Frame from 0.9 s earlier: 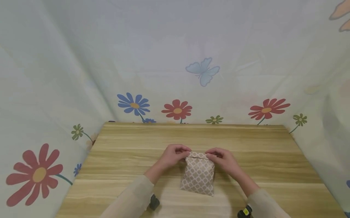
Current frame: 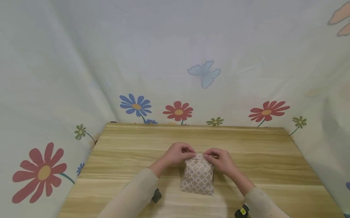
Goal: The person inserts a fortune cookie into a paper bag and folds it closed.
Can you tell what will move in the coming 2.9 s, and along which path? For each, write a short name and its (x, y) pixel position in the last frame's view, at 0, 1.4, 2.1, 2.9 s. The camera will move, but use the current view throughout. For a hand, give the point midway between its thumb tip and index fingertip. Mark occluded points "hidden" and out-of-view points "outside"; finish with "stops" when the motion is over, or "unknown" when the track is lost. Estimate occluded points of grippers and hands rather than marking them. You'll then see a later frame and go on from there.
left hand: (192, 153) (190, 154) (187, 153) (184, 152)
right hand: (200, 155) (204, 155) (207, 155) (204, 154)

